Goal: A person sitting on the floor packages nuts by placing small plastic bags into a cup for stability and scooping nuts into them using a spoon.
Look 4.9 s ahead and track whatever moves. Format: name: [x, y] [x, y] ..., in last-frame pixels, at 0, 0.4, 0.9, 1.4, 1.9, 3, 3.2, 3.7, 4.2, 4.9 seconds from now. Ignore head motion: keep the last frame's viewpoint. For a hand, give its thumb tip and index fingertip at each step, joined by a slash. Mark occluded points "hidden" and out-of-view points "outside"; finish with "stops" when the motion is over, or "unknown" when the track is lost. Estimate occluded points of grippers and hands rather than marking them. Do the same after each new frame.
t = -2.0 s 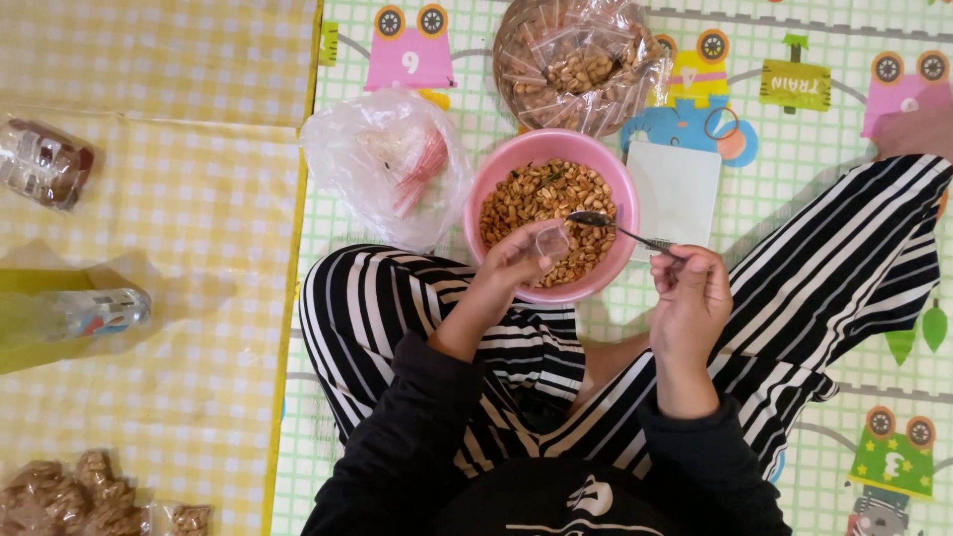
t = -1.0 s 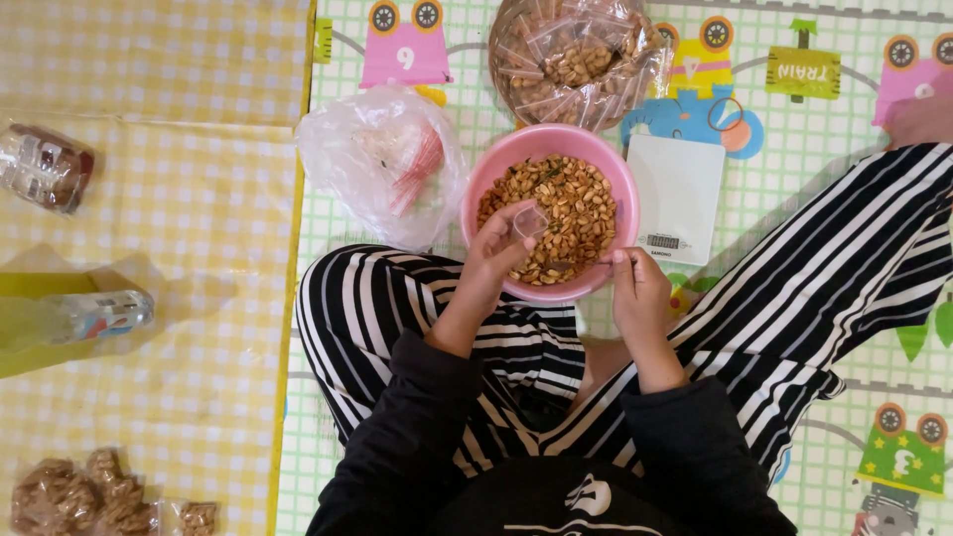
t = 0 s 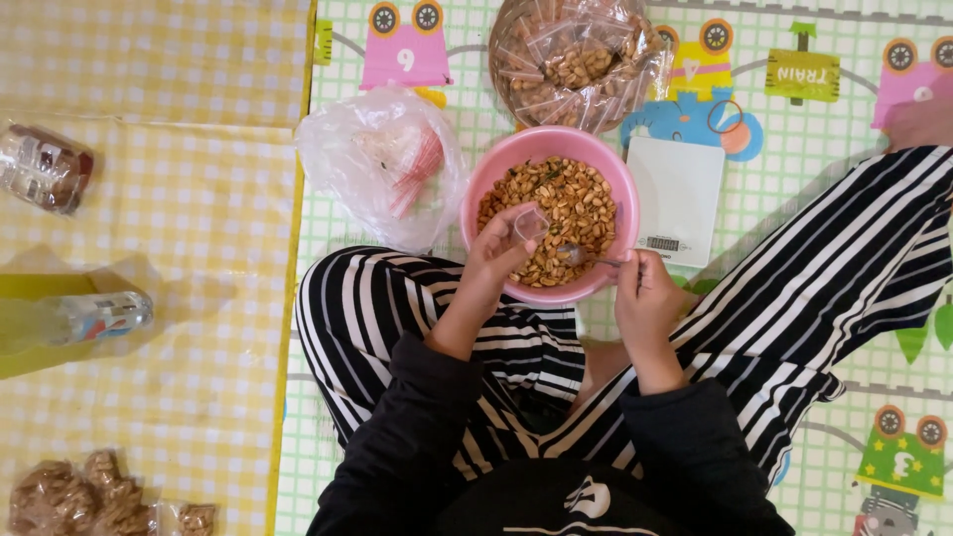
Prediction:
metal spoon: [602, 261] [597, 259] [594, 255] [625, 241] [609, 254] [596, 250] [597, 249] [623, 240] [598, 242] [594, 262]
small clear plastic bag: [527, 228] [528, 227] [527, 228] [520, 223] [513, 221] [514, 222] [516, 221] [531, 232] [523, 231] [479, 220]
left hand: [537, 243]/[535, 205] [537, 243]/[535, 205] [536, 242]/[533, 204] [528, 235]/[524, 201] [520, 233]/[516, 200] [523, 232]/[517, 199] [523, 230]/[518, 199] [539, 248]/[534, 204] [529, 247]/[527, 207] [451, 218]/[472, 192]
right hand: [629, 252]/[619, 266] [620, 246]/[612, 253] [643, 247]/[625, 254] [689, 239]/[663, 241] [649, 243]/[639, 249] [617, 246]/[610, 246] [628, 247]/[619, 247] [675, 247]/[658, 243] [649, 270]/[634, 259] [632, 279]/[617, 265]

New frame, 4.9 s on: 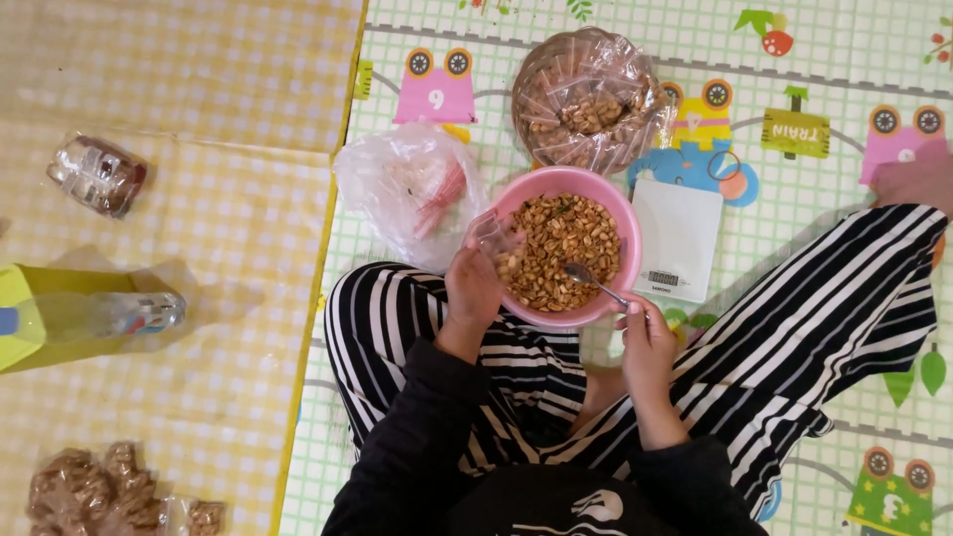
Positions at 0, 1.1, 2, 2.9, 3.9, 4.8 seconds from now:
metal spoon: [602, 287] [560, 290] [596, 282] [625, 268] [550, 296] [557, 284]
small clear plastic bag: [499, 243] [503, 244] [512, 252] [537, 257] [493, 243] [496, 243]
left hand: [474, 240]/[493, 218] [484, 236]/[495, 220] [479, 242]/[503, 226] [539, 262]/[547, 231] [483, 235]/[487, 210] [486, 234]/[492, 212]
right hand: [636, 305]/[623, 291] [581, 296]/[575, 289] [637, 296]/[626, 288] [676, 299]/[660, 286] [587, 297]/[574, 292] [585, 288]/[572, 285]

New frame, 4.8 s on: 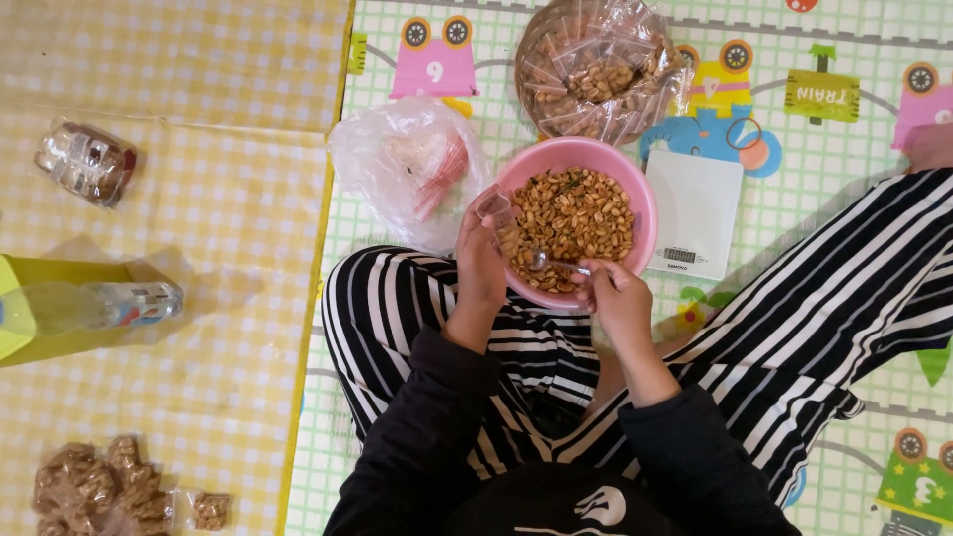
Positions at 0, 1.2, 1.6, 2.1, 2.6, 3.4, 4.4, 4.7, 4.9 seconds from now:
metal spoon: [564, 265] [630, 233] [609, 264] [589, 268] [577, 275] [592, 265] [638, 246] [602, 270] [597, 269]
small clear plastic bag: [499, 222] [541, 231] [517, 221] [520, 220] [520, 220] [525, 219] [535, 240] [534, 233] [545, 235]
left hand: [488, 212]/[495, 189] [541, 241]/[551, 208] [513, 224]/[522, 194] [515, 227]/[523, 199] [516, 225]/[523, 196] [518, 229]/[528, 196] [513, 228]/[547, 201] [539, 241]/[541, 209] [540, 230]/[546, 225]
right hand: [595, 268]/[581, 265] [692, 267]/[673, 249] [647, 271]/[634, 266] [614, 275]/[603, 270] [607, 275]/[593, 274] [635, 273]/[624, 264] [698, 271]/[678, 264] [629, 286]/[623, 276] [621, 290]/[624, 278]

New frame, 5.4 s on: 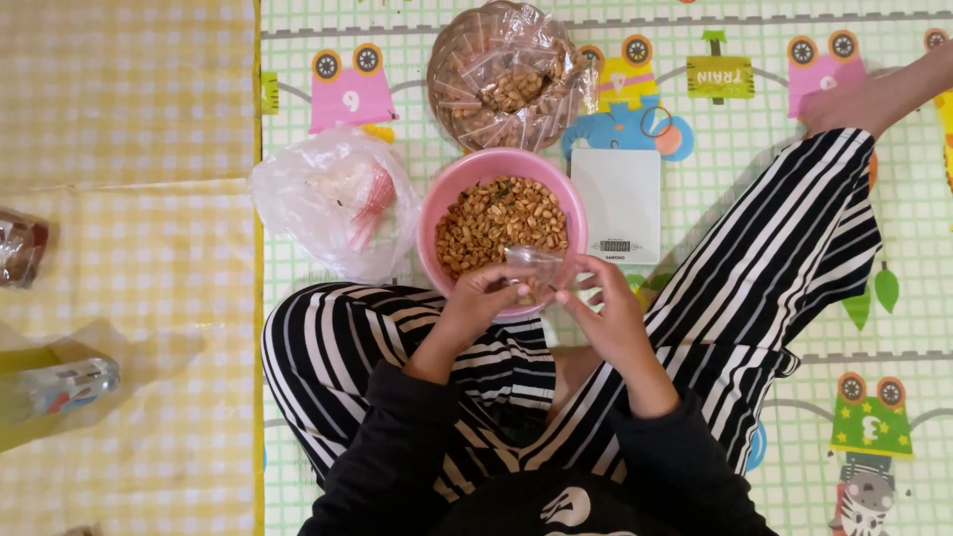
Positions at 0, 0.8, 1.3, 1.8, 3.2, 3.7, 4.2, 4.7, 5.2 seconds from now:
small clear plastic bag: [536, 274] [625, 193] [622, 195] [622, 195] [517, 260] [484, 261] [476, 237] stops
left hand: [531, 292]/[534, 271] [463, 244]/[466, 232] [456, 241]/[457, 229] [452, 243]/[451, 226] [539, 292]/[505, 224] [444, 251]/[478, 217] [472, 251]/[469, 217] [463, 243]/[459, 212] [475, 248]/[456, 211]
right hand: [554, 293]/[576, 256] [639, 189]/[645, 184] [684, 189]/[698, 179] [704, 189]/[714, 184] [525, 262]/[523, 257] [561, 287]/[573, 278] [556, 268]/[556, 258] stops

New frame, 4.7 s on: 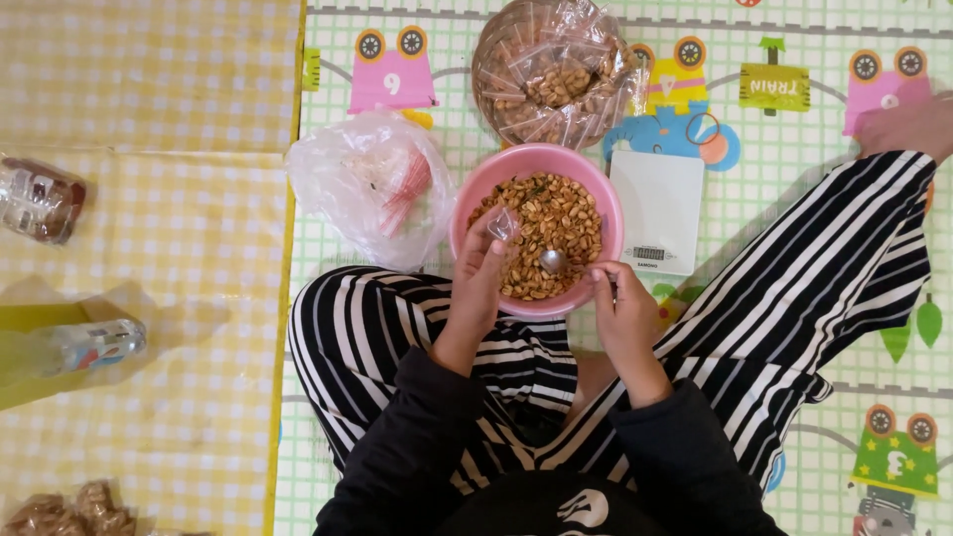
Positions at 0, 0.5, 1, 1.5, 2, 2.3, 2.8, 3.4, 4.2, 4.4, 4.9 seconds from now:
metal spoon: [575, 266] [570, 263] [609, 261] [597, 260] [603, 257] [605, 256] [605, 256] [600, 239] [614, 237] [609, 243] [588, 249]
small clear plastic bag: [502, 229] [506, 232] [500, 230] [502, 230] [503, 229] [504, 230] [505, 232] [505, 232] [521, 240] [531, 245] [535, 261]
left hand: [501, 239]/[499, 206] [512, 244]/[496, 205] [496, 237]/[494, 209] [498, 237]/[495, 208] [499, 238]/[497, 210] [501, 240]/[497, 210] [500, 239]/[498, 212] [502, 240]/[499, 212] [521, 252]/[520, 218] [526, 257]/[529, 221] [511, 253]/[533, 228]
right hand: [597, 268]/[594, 263] [595, 269]/[588, 264] [634, 262]/[630, 262] [589, 265]/[599, 262] [640, 262]/[629, 258] [631, 261]/[625, 259] [652, 263]/[637, 259] [634, 252]/[624, 247] [669, 255]/[654, 245] [676, 266]/[658, 255] [646, 282]/[628, 271]

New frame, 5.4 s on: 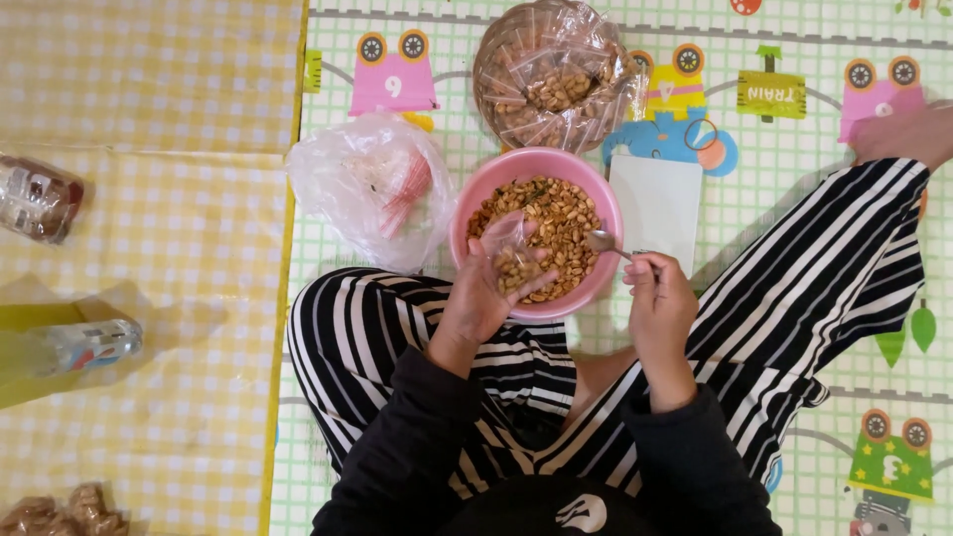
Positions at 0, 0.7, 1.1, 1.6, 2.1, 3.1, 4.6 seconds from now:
metal spoon: [619, 252] [610, 254] [607, 249] [607, 248] [607, 244] [604, 251] [594, 250]
small clear plastic bag: [512, 253] [511, 245] [511, 246] [511, 246] [533, 262] [510, 246] [532, 265]
left hand: [467, 235]/[517, 216] [499, 250]/[504, 211] [500, 249]/[506, 212] [503, 250]/[507, 213] [505, 255]/[533, 228] [496, 244]/[506, 215] [514, 260]/[533, 232]
right hand: [645, 259]/[639, 261] [648, 262]/[632, 257] [644, 261]/[630, 254] [647, 263]/[635, 253] [672, 267]/[653, 255] [637, 260]/[625, 259] [670, 275]/[647, 267]

